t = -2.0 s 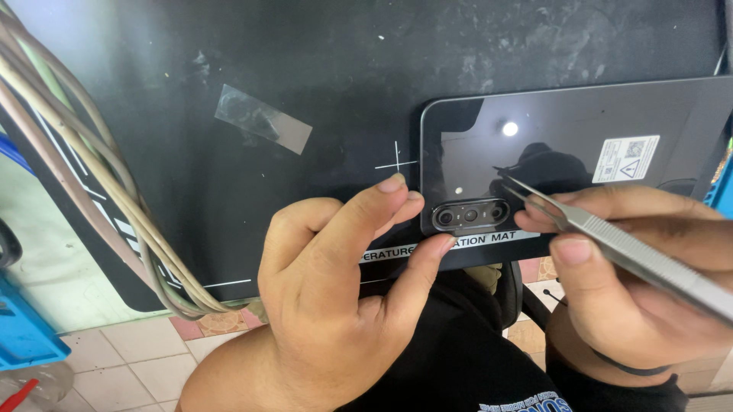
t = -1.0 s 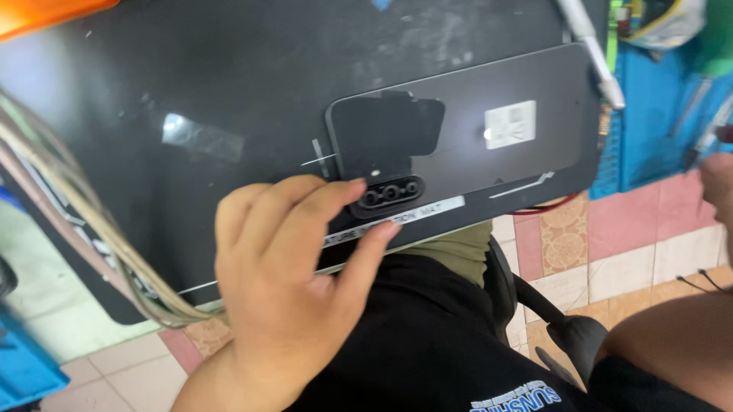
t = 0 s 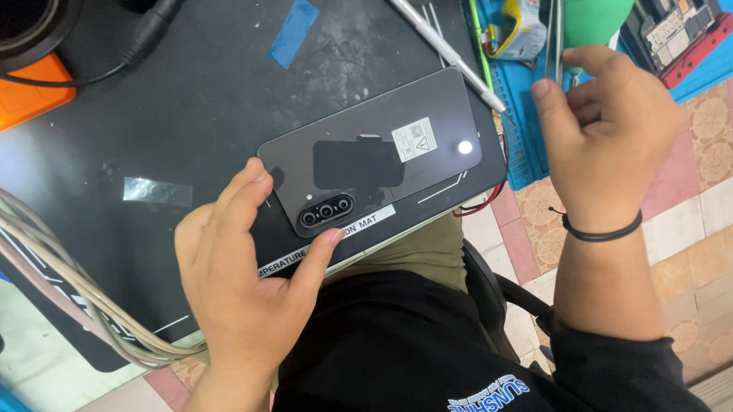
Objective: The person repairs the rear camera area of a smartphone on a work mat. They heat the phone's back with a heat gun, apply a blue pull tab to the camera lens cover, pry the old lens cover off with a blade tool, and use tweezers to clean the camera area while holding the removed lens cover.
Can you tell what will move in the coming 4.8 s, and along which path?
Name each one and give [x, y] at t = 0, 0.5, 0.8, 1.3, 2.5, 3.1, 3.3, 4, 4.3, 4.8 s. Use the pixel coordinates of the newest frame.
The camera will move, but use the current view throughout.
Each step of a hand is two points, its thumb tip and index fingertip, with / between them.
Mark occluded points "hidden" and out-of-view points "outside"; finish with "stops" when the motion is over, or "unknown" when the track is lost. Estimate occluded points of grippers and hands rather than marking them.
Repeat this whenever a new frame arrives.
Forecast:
metal tweezers: [555, 44] [542, 51] [450, 150] stops
left hand: [330, 233]/[263, 179] [336, 228]/[268, 176] [337, 225]/[270, 177] [339, 227]/[272, 177] [349, 229]/[284, 171] [162, 407]/outside outside outside outside outside
right hand: [549, 91]/[569, 67] [570, 98]/[580, 71] [581, 106]/[590, 85] [508, 87]/[512, 68] [540, 111]/[545, 94] [505, 57]/[502, 48] unknown

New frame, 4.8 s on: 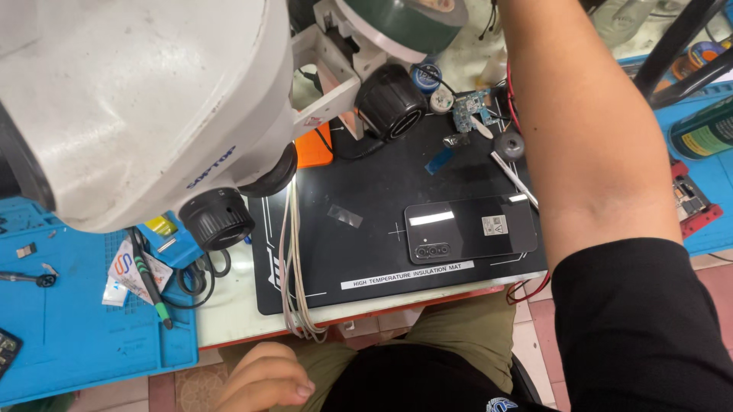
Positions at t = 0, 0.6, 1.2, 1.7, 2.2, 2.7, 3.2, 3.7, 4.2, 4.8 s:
small flat metal blade tool: hidden hidden [469, 273] [461, 272] [460, 270] [459, 270] [462, 271] [469, 272] [472, 274] [500, 283]
black oval camera lens cover: [432, 251] [432, 251] [432, 251] [432, 251] [432, 251] [432, 251] [432, 251] [440, 250] [438, 246] [453, 237]
left hand: [307, 403]/[300, 390] [398, 349]/[375, 318] [430, 276]/[392, 213] [434, 275]/[395, 213] [435, 275]/[397, 213] [436, 273]/[397, 213] [435, 272]/[397, 212] [445, 269]/[419, 203] [450, 256]/[431, 203] [459, 260]/[448, 204]

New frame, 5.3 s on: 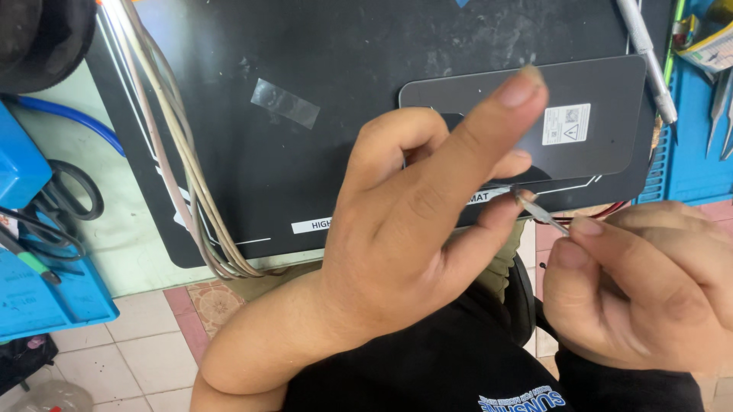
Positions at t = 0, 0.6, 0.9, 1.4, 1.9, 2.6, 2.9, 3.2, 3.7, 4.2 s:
metal tweezers: [718, 109] [718, 109] [718, 109] hidden hidden hidden hidden hidden [623, 173] [577, 135]
small flat metal blade tool: [551, 221] [608, 217] [644, 226] [671, 114] [550, 48] [570, 32] stops
black oval camera lens cover: hidden hidden hidden hidden [388, 197] [359, 221] [365, 226] [362, 224] [361, 220] [360, 213]
left hand: [478, 210]/[507, 112] [538, 197]/[593, 62] [547, 196]/[601, 51] [501, 216]/[474, 56] [390, 225]/[271, 132] [355, 241]/[228, 131] [373, 247]/[258, 132] [367, 246]/[255, 129] [367, 247]/[253, 124] [370, 247]/[263, 113]
right hand: [575, 240]/[602, 226] [642, 260]/[627, 269] [647, 266]/[660, 266] [636, 175]/[643, 155] [571, 112]/[578, 58] [628, 144]/[641, 99] [587, 168]/[598, 129] [611, 192]/[622, 152] [608, 219]/[610, 182] [589, 175]/[600, 129]

